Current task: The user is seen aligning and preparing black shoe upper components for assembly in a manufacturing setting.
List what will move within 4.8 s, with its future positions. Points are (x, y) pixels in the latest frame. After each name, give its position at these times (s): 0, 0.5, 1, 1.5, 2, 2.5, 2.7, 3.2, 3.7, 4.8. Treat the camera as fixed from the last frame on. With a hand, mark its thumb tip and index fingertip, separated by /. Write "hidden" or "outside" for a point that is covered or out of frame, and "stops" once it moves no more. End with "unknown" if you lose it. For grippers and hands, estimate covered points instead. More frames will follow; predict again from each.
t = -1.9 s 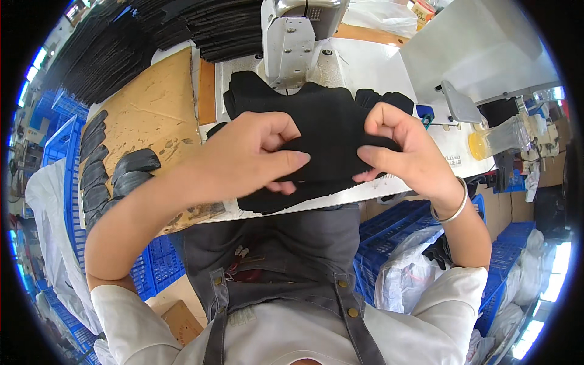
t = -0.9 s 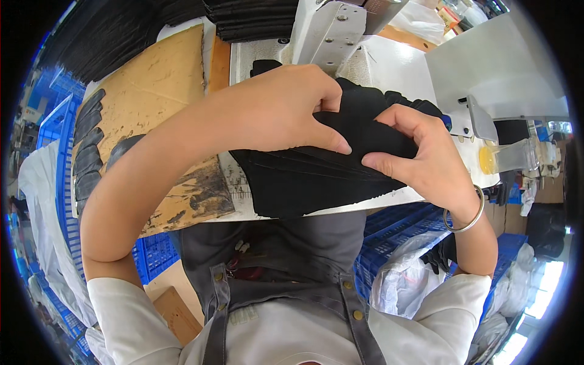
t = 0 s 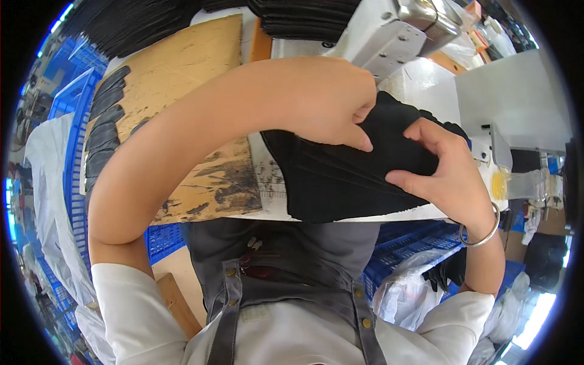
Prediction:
black half-moon reinforcement piece: (392, 151) (390, 145) (403, 170) (403, 169) (402, 172) hidden hidden hidden hidden hidden
black shoe upper panel: (379, 119) (379, 119) (379, 119) (379, 119) (379, 119) outside hidden hidden hidden hidden
black half-moon reinforcement piece: (153, 156) (153, 156) (153, 156) (153, 156) (153, 156) (153, 156) (153, 156) (153, 156) (160, 159) (137, 159)
left hand: (360, 147)/(336, 115) (352, 148)/(356, 101) (359, 226)/(399, 158) (356, 234)/(393, 185) (372, 220)/(418, 163) (88, 45)/outside unknown
right hand: (395, 177)/(413, 146) (394, 173)/(413, 146) (421, 179)/(438, 187) (418, 185)/(439, 186) (422, 203)/(430, 166) (442, 209)/(453, 182) (433, 198)/(441, 181) (421, 202)/(412, 192) (212, 143)/(177, 131) (144, 150)/(144, 141)

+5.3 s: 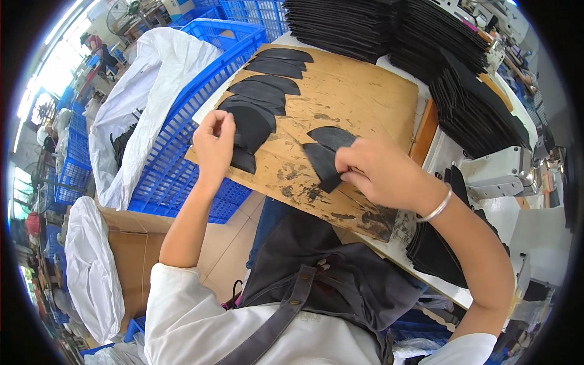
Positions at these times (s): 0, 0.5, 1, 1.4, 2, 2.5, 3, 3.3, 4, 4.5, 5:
black half-moon reinforcement piece: (324, 166) (456, 220) (450, 254) (469, 246) (469, 250) (468, 251) (466, 247) (467, 247) (471, 258) (469, 261) (465, 264)
black half-moon reinforcement piece: (248, 125) (283, 156) (265, 144) stops
left hand: (234, 119)/(234, 122) (306, 169)/(290, 143) (448, 253)/(444, 231) (465, 242)/(456, 224) (459, 250)/(454, 220) (458, 250)/(455, 220) (455, 238)/(450, 213) (456, 238)/(448, 216) (445, 289)/(487, 244) (429, 297)/(471, 264) unknown
right hand: (349, 171)/(350, 166) (470, 222)/(472, 190) (465, 255)/(464, 222) (470, 265)/(473, 263) (468, 267)/(477, 262) (466, 268)/(477, 262) (461, 266)/(477, 258) (461, 266)/(478, 258) (462, 267)/(475, 265) (472, 275)/(480, 281) (470, 278)/(476, 283)

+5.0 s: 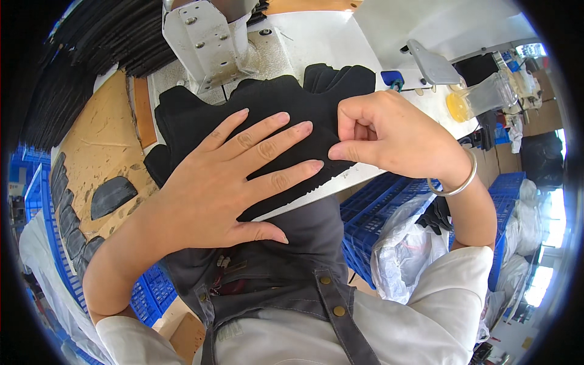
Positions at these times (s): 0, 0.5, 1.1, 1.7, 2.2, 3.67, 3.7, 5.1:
black half-moon reinforcement piece: (306, 149) (298, 151) (296, 133) hidden hidden hidden hidden hidden
black shoe upper panel: (265, 108) (265, 108) (246, 112) (24, 141) hidden hidden hidden hidden
black half-moon reinforcement piece: (112, 196) (112, 196) (112, 196) (112, 196) (112, 196) (127, 182) (122, 183) (254, 162)
right hand: (332, 156)/(355, 149) (344, 162)/(333, 131) (353, 139)/(344, 114) outside unknown

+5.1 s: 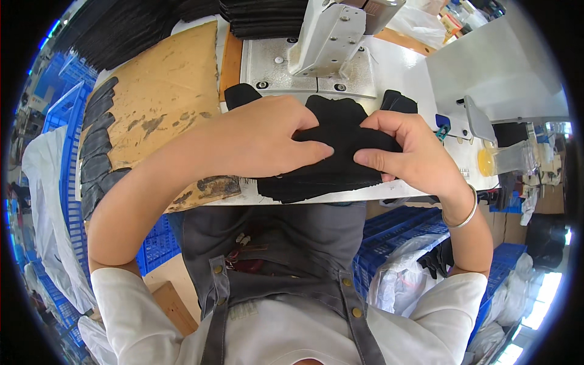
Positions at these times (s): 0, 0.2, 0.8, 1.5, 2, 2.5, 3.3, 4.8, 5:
black half-moon reinforcement piece: (347, 146) (345, 153) (342, 157) (333, 159) (363, 159) (366, 157) (363, 164) hidden hidden
left hand: (326, 153)/(283, 150) (327, 165)/(277, 147) (326, 173)/(285, 147) (300, 159)/(270, 147) (336, 209)/(373, 130) (320, 235)/(365, 172) (334, 228)/(378, 146) (88, 207)/(83, 202) (96, 214)/(84, 205)
right hand: (357, 158)/(357, 146) (354, 172)/(361, 149) (352, 177)/(363, 148) (350, 179)/(365, 144) (355, 175)/(376, 153) (382, 169)/(399, 170) (392, 182)/(388, 154) (240, 186)/(218, 173) (151, 186)/(144, 179)

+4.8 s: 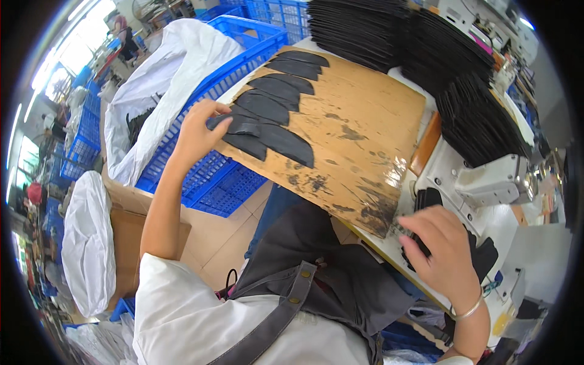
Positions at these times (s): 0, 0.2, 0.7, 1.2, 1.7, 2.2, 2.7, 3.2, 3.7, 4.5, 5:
black half-moon reinforcement piece: (235, 125) (241, 128) (224, 105) (201, 80) (452, 245) (454, 269) (451, 270) (449, 270) (449, 269) (457, 276) (454, 273)
left hand: (232, 125)/(231, 117) (232, 137)/(230, 120) (217, 102)/(215, 104) (203, 85)/(193, 71) (440, 234)/(432, 223) (442, 272)/(436, 245) (439, 272)/(436, 244) (435, 261)/(426, 242) (437, 262)/(427, 244) (413, 306)/(459, 277) (408, 300)/(450, 290)
right hand: (407, 240)/(407, 223) (337, 181)/(337, 171) (288, 156)/(287, 146) (292, 146)/(292, 113) (456, 262)/(458, 253) (448, 286)/(461, 278) (449, 285)/(461, 273) (447, 284)/(463, 271) (446, 284)/(463, 272) (463, 284)/(467, 291) (460, 293)/(474, 287)

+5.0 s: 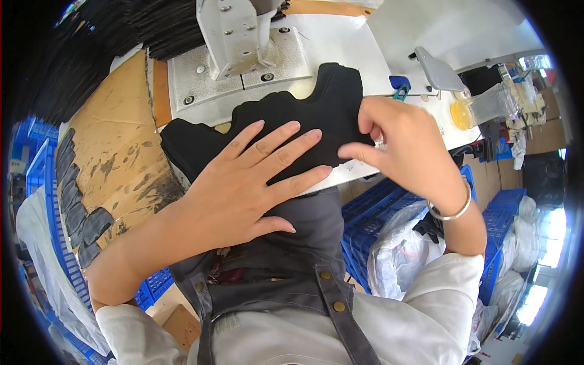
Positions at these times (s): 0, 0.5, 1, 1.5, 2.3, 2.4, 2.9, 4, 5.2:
black shoe upper panel: (274, 123) (274, 123) hidden outside hidden hidden hidden hidden hidden
black half-moon reinforcement piece: (96, 224) (96, 224) (96, 224) (96, 224) (96, 224) (96, 224) (96, 224) hidden (148, 170)
black half-moon reinforcement piece: hidden hidden hidden hidden (81, 229) (81, 229) (76, 237) (151, 133) (337, 107)
left hand: (289, 230)/(327, 171) (312, 212)/(315, 119) unknown
right hand: (352, 155)/(363, 131) (355, 148)/(356, 130) (337, 159)/(318, 139) (328, 170)/(305, 159) (161, 221)/(141, 221) (131, 228)/(119, 227) (91, 229)/(86, 234) (208, 117)/(179, 97) (362, 113)/(350, 69)

